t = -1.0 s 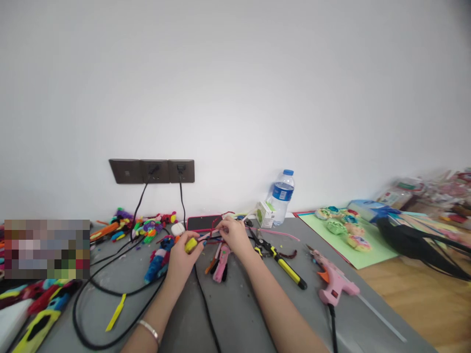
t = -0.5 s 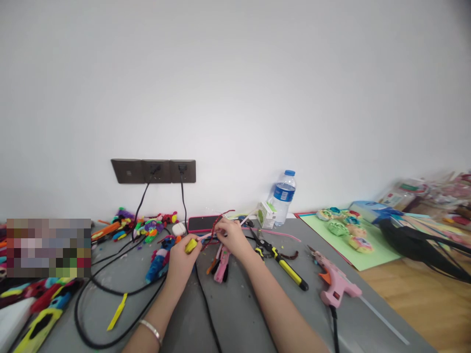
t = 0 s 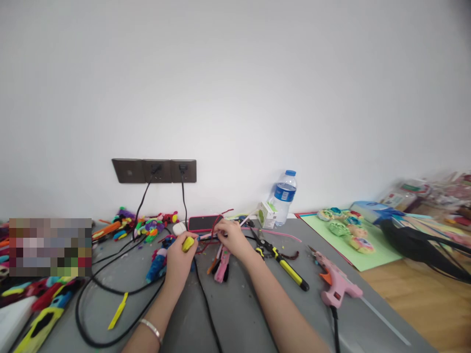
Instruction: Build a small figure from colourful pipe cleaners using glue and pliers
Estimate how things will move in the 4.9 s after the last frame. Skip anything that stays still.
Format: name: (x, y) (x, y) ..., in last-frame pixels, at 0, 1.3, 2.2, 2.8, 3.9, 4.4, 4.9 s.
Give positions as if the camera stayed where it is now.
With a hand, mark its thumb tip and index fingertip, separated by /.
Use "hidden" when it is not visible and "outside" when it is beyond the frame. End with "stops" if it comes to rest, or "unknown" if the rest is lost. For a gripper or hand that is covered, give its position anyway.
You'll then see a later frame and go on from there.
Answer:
yellow pipe cleaner coil: (188, 243) (147, 239) (170, 238) (187, 242) (181, 239) (167, 236) (168, 235)
light pink pipe cleaner: (205, 235) (188, 224) (217, 219) (245, 227) (232, 233) (220, 214) (220, 247)
dark red pipe cleaner: (220, 217) (235, 213) (238, 215) stops
left hand: (196, 239)/(197, 240) (156, 228)/(157, 232) (182, 231)/(179, 239) (198, 237)/(197, 240) (194, 233)/(193, 238) (181, 230)/(175, 239) (181, 228)/(178, 233)
right hand: (220, 233)/(213, 236) (229, 223)/(229, 225) (213, 230)/(212, 217) (213, 225)/(211, 231) (209, 236)/(216, 236) (257, 202)/(250, 217) (236, 209)/(236, 218)

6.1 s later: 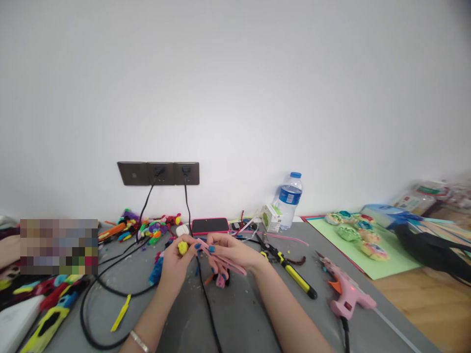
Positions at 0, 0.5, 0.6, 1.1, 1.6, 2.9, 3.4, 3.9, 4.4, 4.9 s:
yellow pipe cleaner coil: (183, 247) (186, 250) (186, 250) (183, 248) (184, 250) (182, 248) (182, 249) (182, 248) (186, 250) (194, 255)
light pink pipe cleaner: (221, 257) (222, 255) (222, 255) (220, 259) (225, 262) (214, 234) (218, 234) (218, 231) (216, 232) (208, 253)
left hand: (199, 243)/(196, 249) (203, 245)/(203, 245) (203, 244)/(203, 246) (201, 242)/(196, 251) (204, 245)/(200, 248) (202, 245)/(193, 254) (201, 248)/(194, 255) (201, 244)/(194, 254) (204, 244)/(200, 253) (212, 254)/(217, 257)
right hand: (208, 248)/(211, 252) (209, 245)/(211, 244) (207, 247)/(210, 246) (206, 250)/(209, 253) (207, 253)/(210, 255) (234, 214)/(228, 221) (239, 211)/(230, 215) (240, 210)/(233, 215) (224, 221)/(217, 224) (210, 243)/(203, 252)

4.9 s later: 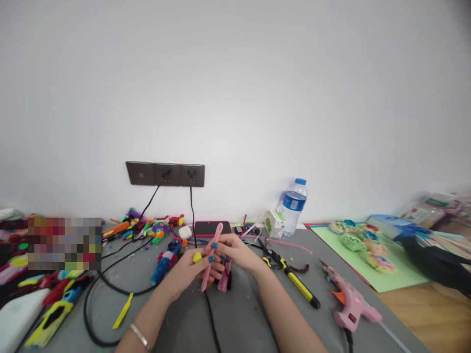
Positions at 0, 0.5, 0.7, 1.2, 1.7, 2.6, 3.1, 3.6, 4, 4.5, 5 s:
yellow pipe cleaner coil: (197, 257) (190, 251) (196, 254) (190, 256) (199, 266) (197, 265) (201, 269) (198, 263) (189, 254) (194, 253) (207, 260)
light pink pipe cleaner: (212, 255) (206, 241) (211, 242) (206, 244) (220, 245) (217, 244) (220, 252) (216, 241) (206, 243) (213, 237) (228, 242)
yellow and black pliers: (284, 268) (284, 268) (273, 265) (288, 267) (288, 290) (253, 285) (255, 293) (278, 273) (262, 270) (274, 267) (274, 267)
left hand: (216, 256)/(220, 260) (210, 243)/(214, 240) (213, 246)/(218, 242) (210, 247)/(215, 242) (219, 256)/(224, 251) (218, 255)/(224, 253) (218, 259)/(227, 256) (216, 253)/(221, 249) (209, 245)/(215, 240) (212, 246)/(215, 248) (207, 263)/(215, 252)
right hand: (214, 245)/(207, 254) (253, 229)/(250, 234) (272, 259)/(277, 257) (286, 274)/(295, 258) (305, 312)/(270, 290) (269, 299)/(246, 301) (260, 322)/(247, 299) (267, 276)/(268, 272) (258, 262)/(264, 254) (210, 230)/(209, 238) (234, 219)/(228, 228)

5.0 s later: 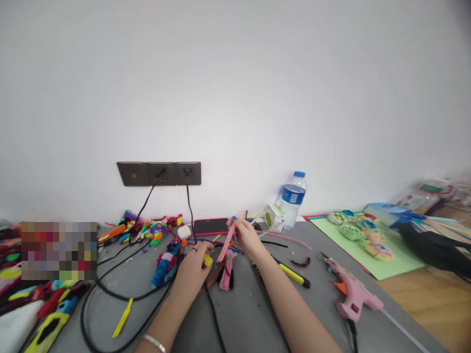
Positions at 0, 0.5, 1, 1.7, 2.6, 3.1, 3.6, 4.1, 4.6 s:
light pink pipe cleaner: (227, 240) (221, 241) (221, 245) (215, 242) (227, 242) (231, 256) (210, 238) (221, 227) (217, 234)
left hand: (207, 262)/(215, 250) (212, 260)/(218, 249) (215, 256)/(221, 261) (210, 244)/(208, 246) (210, 248)/(212, 243) (212, 246)/(210, 242) (198, 238)/(198, 239) (215, 251)/(214, 253) (203, 240)/(202, 241)
right hand: (233, 216)/(228, 225) (226, 221)/(224, 226) (220, 227)/(218, 232) (217, 229)/(211, 231) (235, 214)/(233, 229) (211, 254)/(226, 261) (220, 239)/(212, 233) (221, 228)/(216, 237) (223, 229)/(217, 234)

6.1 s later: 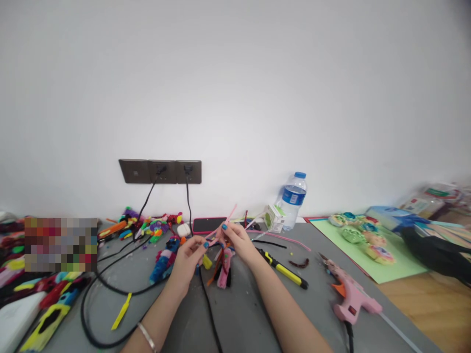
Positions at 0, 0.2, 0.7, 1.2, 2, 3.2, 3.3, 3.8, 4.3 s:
light pink pipe cleaner: (219, 231) (219, 233) (213, 236) (219, 233) (209, 236) stops
left hand: (210, 244)/(207, 245) (220, 256)/(218, 259) (204, 239)/(204, 240) (213, 247)/(212, 250) (203, 239)/(203, 239) (203, 239)/(203, 240) (203, 239)/(203, 241) (217, 256)/(218, 258) (205, 240)/(206, 242)
right hand: (222, 225)/(217, 239) (217, 229)/(218, 245) (220, 227)/(213, 236) (223, 224)/(215, 238) (218, 231)/(212, 241) (215, 233)/(214, 239) (215, 234)/(213, 239) (212, 239)/(212, 243) (215, 233)/(211, 238)

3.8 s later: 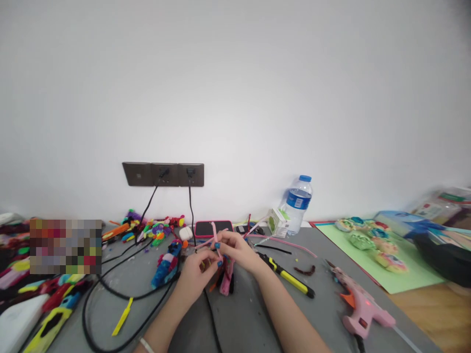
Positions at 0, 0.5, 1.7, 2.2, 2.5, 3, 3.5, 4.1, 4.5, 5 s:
left hand: (220, 261)/(221, 263) (208, 244)/(208, 246) (216, 253)/(216, 258) (209, 243)/(210, 247) (207, 243)/(208, 245) (226, 266)/(221, 272) (207, 244)/(208, 242) (211, 245)/(210, 253) (217, 252)/(216, 258) (207, 245)/(205, 248)
right hand: (215, 243)/(215, 248) (218, 237)/(214, 242) (218, 239)/(218, 244) (219, 237)/(219, 241) (216, 244)/(214, 246) (213, 251)/(217, 256) (214, 244)/(218, 244) stops

